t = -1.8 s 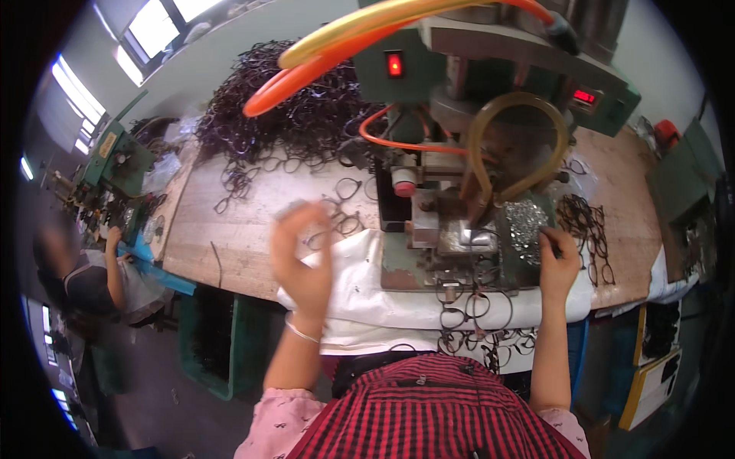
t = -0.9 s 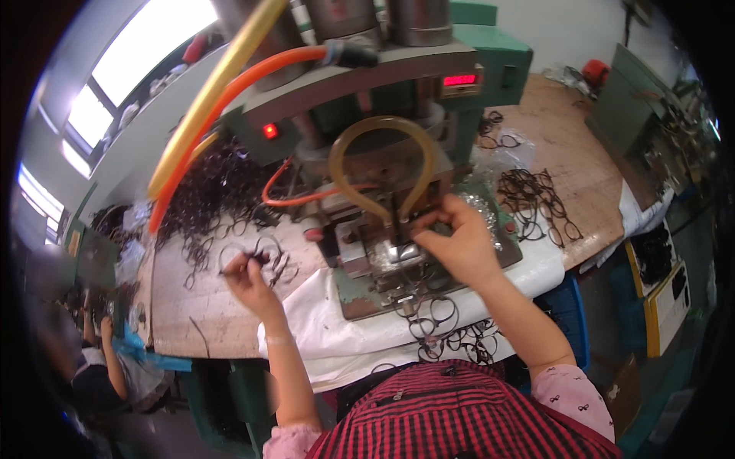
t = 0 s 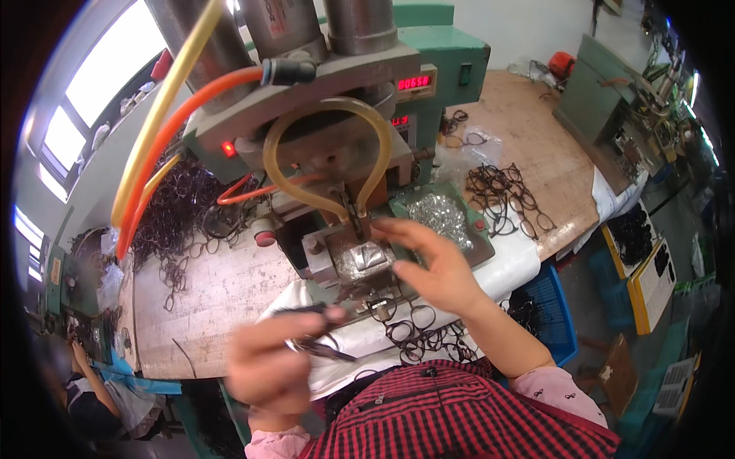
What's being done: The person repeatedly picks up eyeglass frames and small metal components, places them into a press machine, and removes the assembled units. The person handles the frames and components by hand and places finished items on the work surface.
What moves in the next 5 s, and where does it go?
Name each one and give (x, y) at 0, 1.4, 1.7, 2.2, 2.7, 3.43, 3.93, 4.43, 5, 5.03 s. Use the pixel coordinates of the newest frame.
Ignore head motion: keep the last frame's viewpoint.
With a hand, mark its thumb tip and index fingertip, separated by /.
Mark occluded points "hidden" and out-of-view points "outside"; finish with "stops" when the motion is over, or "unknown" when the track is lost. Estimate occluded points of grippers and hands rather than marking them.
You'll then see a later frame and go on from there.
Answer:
small bunch of dark eyeglass frames: (312, 340) (409, 312) (408, 314) (385, 314) (410, 317) (375, 290) (408, 316) (410, 320) (269, 344) (261, 343)
small metal hinge component: hidden (450, 234) (381, 232) hidden hidden hidden hidden hidden hidden hidden
small metal hinge component: hidden hidden hidden hidden hidden (454, 223) (457, 236) (375, 238) hidden hidden
left hand: (316, 347)/(311, 339) (400, 313)/(404, 295) (403, 319)/(419, 308) (375, 351)/(387, 351) (394, 312)/(414, 291) (309, 329)/(293, 307) (389, 319)/(384, 307) (404, 332)/(406, 318) (266, 353)/(296, 344) (254, 347)/(282, 335)
right hand: (397, 267)/(383, 224) (453, 239)/(451, 234) (391, 239)/(392, 211) (368, 246)/(372, 198) (444, 237)/(447, 228) (457, 225)/(455, 218) (458, 243)/(458, 233) (382, 243)/(388, 205) (366, 249)/(377, 204) (368, 248)/(378, 204)

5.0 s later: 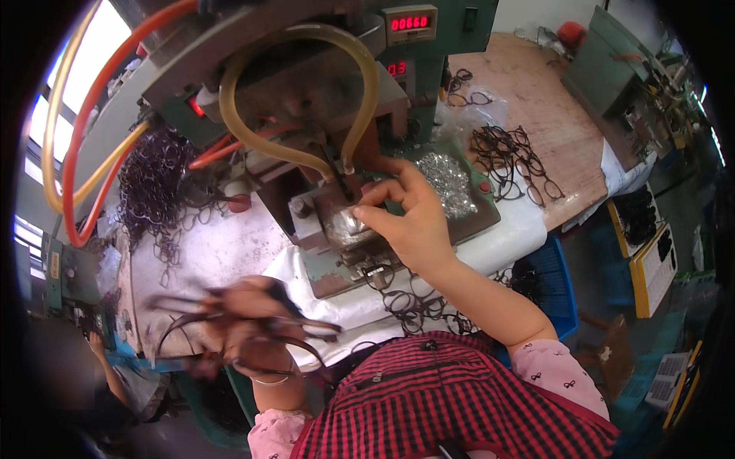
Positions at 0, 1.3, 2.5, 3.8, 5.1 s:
small bunch of dark eyeglass frames: (241, 324) (199, 289) (380, 272) (367, 262) (367, 262)
left hand: (235, 328)/(264, 312) (253, 256)/(280, 246) (375, 247)/(405, 258) (245, 255)/(252, 252) (249, 192)/(259, 189)
right hand: (359, 212)/(370, 163) (374, 232)/(378, 176) (367, 195)/(362, 185) (440, 183)/(440, 176) (363, 214)/(367, 169)

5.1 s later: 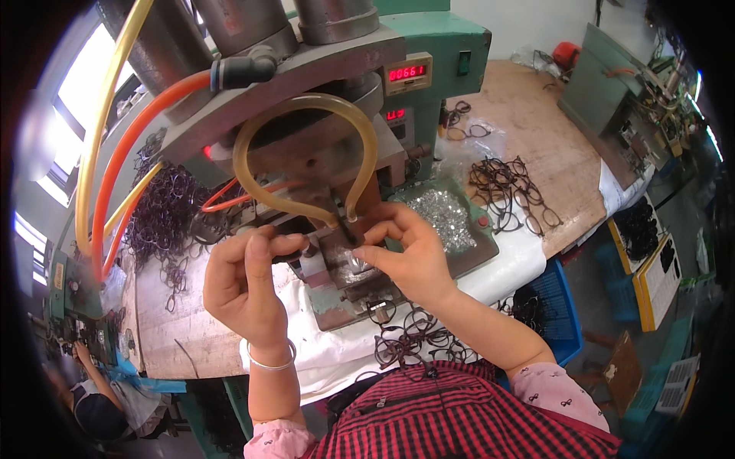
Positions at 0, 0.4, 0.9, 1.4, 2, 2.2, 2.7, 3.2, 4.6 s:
large pile of dark eyeglass frames: (167, 212) (167, 212) (167, 212) (166, 207) (169, 219) (170, 230) (158, 235) (178, 230) (182, 231)
left hand: (254, 238)/(263, 235) (266, 277)/(266, 274) (149, 262)/(145, 271) (146, 235)/(131, 228) (185, 246)/(158, 242) (195, 254)/(165, 250) (224, 232)/(177, 220) (169, 299)/(163, 285) (173, 311)/(176, 310)
right hand: (361, 253)/(364, 210) (421, 244)/(413, 234) (154, 200)/(149, 199) (169, 176)/(172, 153) (188, 154)/(193, 140) (171, 138)/(178, 123) (128, 153)/(133, 147) (193, 197)/(186, 161) (435, 350)/(426, 337)

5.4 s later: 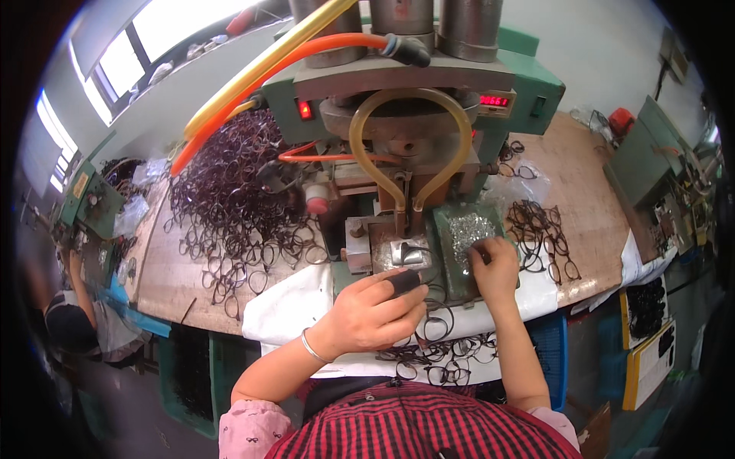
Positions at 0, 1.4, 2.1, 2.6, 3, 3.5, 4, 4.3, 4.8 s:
dark round eyeglass frame: hidden (253, 262) (300, 204) (428, 275) (425, 274) (422, 271) (418, 269) (418, 269) hidden
small metal hinge component: hidden hidden hidden hidden hidden (479, 234) (469, 271) (416, 238) hidden
left hand: (411, 313)/(420, 309) (243, 240)/(244, 241) (285, 209)/(283, 198) (407, 307)/(408, 314) (412, 311)/(410, 300) (239, 303)/(253, 292) (260, 269)/(254, 260) (276, 256)/(276, 254) (256, 242)/(253, 234)
right hand: (476, 253)/(480, 250) (496, 279)/(495, 271) (406, 246)/(416, 218) (480, 273)/(489, 268) (467, 249)/(468, 237) (481, 238)/(480, 231) (476, 275)/(476, 267) (418, 241)/(424, 215) (439, 271)/(442, 237)

